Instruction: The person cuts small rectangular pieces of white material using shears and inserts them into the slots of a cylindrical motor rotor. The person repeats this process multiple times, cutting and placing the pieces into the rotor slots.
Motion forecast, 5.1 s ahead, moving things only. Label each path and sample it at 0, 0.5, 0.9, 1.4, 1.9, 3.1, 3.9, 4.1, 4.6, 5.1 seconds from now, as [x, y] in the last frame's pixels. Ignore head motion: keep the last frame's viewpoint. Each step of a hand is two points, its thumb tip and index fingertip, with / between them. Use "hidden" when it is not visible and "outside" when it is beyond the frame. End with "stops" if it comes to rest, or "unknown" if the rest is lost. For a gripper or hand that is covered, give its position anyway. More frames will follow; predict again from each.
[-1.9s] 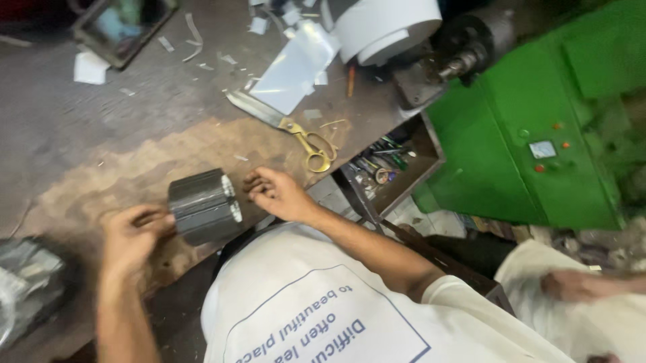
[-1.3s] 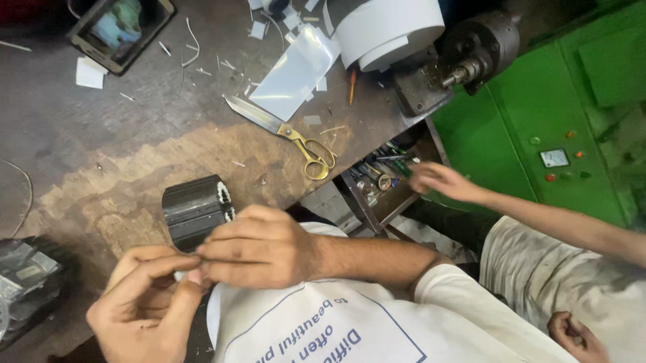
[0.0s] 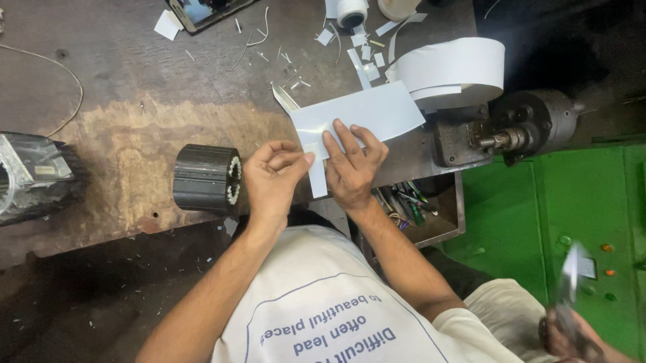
gold-handled shears: [286, 101] [325, 150] [343, 187] [332, 177] [330, 179] [323, 173] [324, 172] [324, 175] [325, 172] [334, 162]
white insulation sheet: [358, 118] [356, 93] [354, 73] [365, 71] [370, 75] [364, 73] [357, 69] [353, 72] [364, 85] [352, 80]
small white insulation strip: [317, 173] [307, 152] [299, 147] [303, 144] [306, 151] [284, 131] [280, 127] [281, 129] [285, 138] [285, 145]
left hand: [309, 157]/[300, 148] [297, 138]/[291, 127] [288, 133]/[283, 121] [292, 132]/[286, 120] [295, 139]/[290, 127] [272, 116]/[263, 100] [267, 113]/[256, 93] [266, 114]/[258, 98] [273, 124]/[266, 111] [272, 135]/[263, 112]
right hand: [329, 151]/[325, 132] [335, 180]/[332, 156] [342, 194]/[348, 204] [358, 235]/[334, 218] [343, 227]/[330, 212] [316, 220]/[326, 222] [315, 217]/[325, 220] [315, 218]/[324, 220] [314, 213]/[323, 214] [316, 177]/[325, 173]

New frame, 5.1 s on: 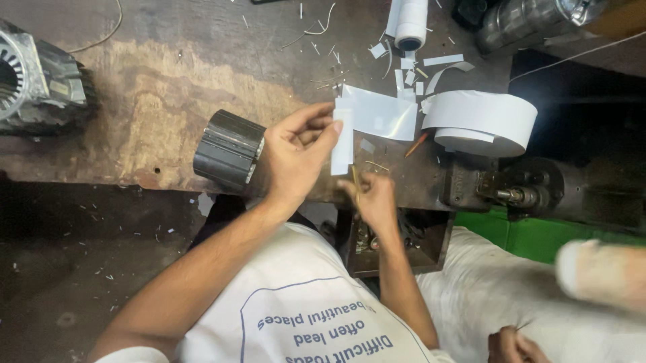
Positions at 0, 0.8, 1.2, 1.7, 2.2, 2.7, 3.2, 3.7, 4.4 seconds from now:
dark cylindrical slotted motor core: [229, 150] [229, 150] [229, 150] [229, 150] [229, 150] [229, 150] [229, 150] [264, 169] [308, 158]
gold-handled shears: [355, 175] [406, 123] stops
small white insulation strip: [341, 142] [324, 163] [325, 178] [321, 179] [245, 139] [230, 146] [225, 147] [227, 133] hidden
small white insulation strip: [350, 136] [358, 190] [347, 185] [342, 184] [313, 149] [321, 154] [322, 159] hidden hidden
left hand: [334, 129]/[330, 107] [349, 177]/[347, 159] [342, 194]/[344, 182] [330, 181]/[338, 173] [275, 144]/[264, 138] [260, 146]/[250, 146] [252, 147]/[246, 149] [242, 130]/[240, 130] [275, 166]/[234, 115]
right hand: [340, 184]/[348, 182] [359, 189]/[359, 183] [348, 196]/[349, 186] [338, 189]/[343, 184] [319, 156]/[326, 155] [314, 150]/[318, 149] [310, 152]/[314, 150] [311, 166]/[316, 157] [313, 178]/[330, 159]

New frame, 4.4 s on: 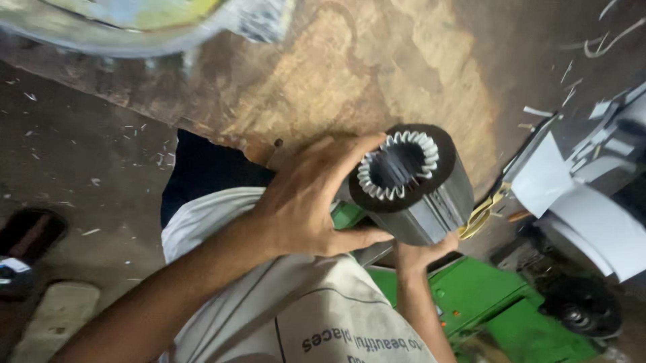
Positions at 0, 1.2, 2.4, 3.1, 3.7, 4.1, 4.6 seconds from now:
dark cylindrical slotted motor core: [412, 184] [426, 201] stops
gold-handled shears: [558, 242] [558, 242] [558, 242] [530, 266] [489, 321] [522, 339] [500, 293]
white insulation sheet: [540, 175] [540, 175] [539, 277] [620, 255] outside outside outside
small white insulation strip: hidden [353, 171] [520, 337] outside outside outside outside
left hand: [382, 235]/[378, 134] [363, 170]/[388, 128] [538, 333]/[553, 315] [599, 358]/[617, 344] outside outside outside/[643, 352]
right hand: [399, 205]/[433, 198] [456, 224]/[468, 206] outside [499, 275]/[531, 258] outside/[436, 308] outside/[455, 317] [449, 316]/[449, 310]

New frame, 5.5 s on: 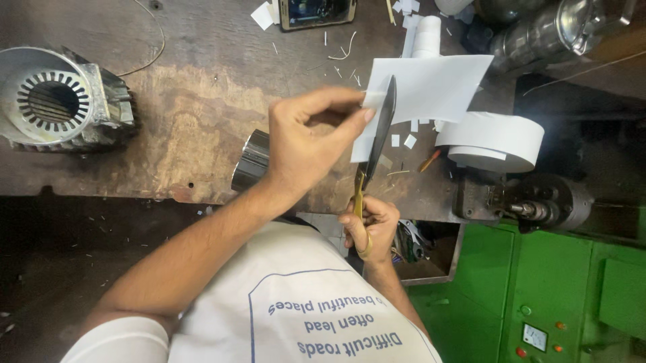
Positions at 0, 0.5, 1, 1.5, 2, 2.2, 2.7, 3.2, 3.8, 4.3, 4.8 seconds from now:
dark cylindrical slotted motor core: [253, 162] [253, 162] [253, 162] [253, 162] [253, 162] [253, 162] [339, 113] [344, 49] [326, 75] [280, 143] [277, 140]
gold-handled shears: [362, 175] [360, 178] [361, 178] [377, 166] [393, 139] stops
white insulation sheet: [429, 90] [432, 96] [425, 118] [392, 136] stops
small white insulation strip: [366, 128] [369, 112] [366, 134] [350, 144] [309, 156] [245, 162] hidden hidden hidden [262, 135] [266, 160]
small white insulation strip: hidden hidden hidden [359, 125] [360, 174] [369, 182] [363, 186] [357, 186] [348, 190] [328, 182] [322, 186]
left hand: [367, 111]/[366, 96] [365, 95]/[362, 77] [363, 118]/[361, 101] [348, 134]/[350, 105] [302, 165]/[307, 144] [260, 181]/[265, 155] [302, 136]/[303, 96] [316, 112]/[335, 42] [317, 96]/[342, 56] [286, 164]/[295, 128] [297, 198]/[298, 142]
right hand: [340, 212]/[347, 218] [343, 215]/[345, 218] [338, 211]/[345, 217] [360, 179]/[367, 181] [361, 171]/[358, 166] [370, 177]/[365, 171] [363, 187]/[356, 180] [360, 189]/[354, 181] [350, 189]/[342, 184] [326, 181]/[322, 172] [321, 187]/[315, 180]

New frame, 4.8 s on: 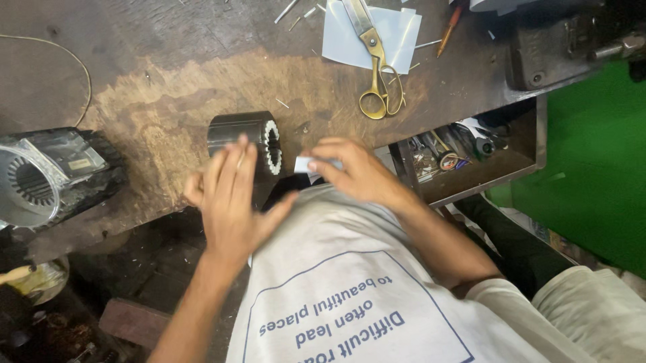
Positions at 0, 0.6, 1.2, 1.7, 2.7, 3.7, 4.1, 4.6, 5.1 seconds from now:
small white insulation strip: [241, 177] [260, 208] [253, 210] [159, 192] [198, 164] [200, 159] [166, 171] [282, 191] [300, 202]
small white insulation strip: [314, 164] [309, 206] [303, 208] [281, 144] hidden hidden hidden hidden hidden
left hand: [291, 194]/[252, 149] [282, 215]/[280, 206] [275, 217]/[275, 209] [186, 187]/[171, 166] [182, 168]/[206, 142] [190, 168]/[206, 139] [170, 179]/[177, 146] [275, 211]/[251, 190] [280, 214]/[277, 207]
right hand: [311, 168]/[305, 161] [297, 222]/[287, 200] [295, 218]/[293, 211] [289, 143]/[292, 143] [285, 152]/[283, 149] [290, 151]/[292, 130] [296, 153]/[298, 126] [291, 186]/[290, 165] [302, 226]/[294, 187]

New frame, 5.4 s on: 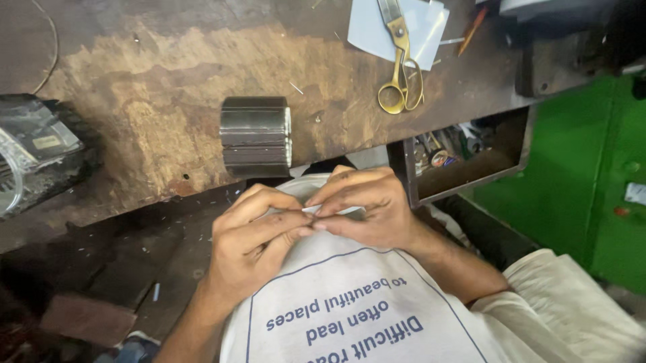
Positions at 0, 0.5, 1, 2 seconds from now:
dark cylindrical slotted motor core: [256, 136] [256, 136] [259, 134] [276, 141]
small white insulation strip: [325, 211] [311, 141] [319, 137] hidden
left hand: [310, 230]/[308, 214] [258, 184]/[220, 145] [224, 167]/[224, 146] [235, 200]/[213, 152]
right hand: [319, 224]/[320, 211] [317, 146]/[320, 144] [303, 135]/[309, 134] [325, 147]/[324, 136]

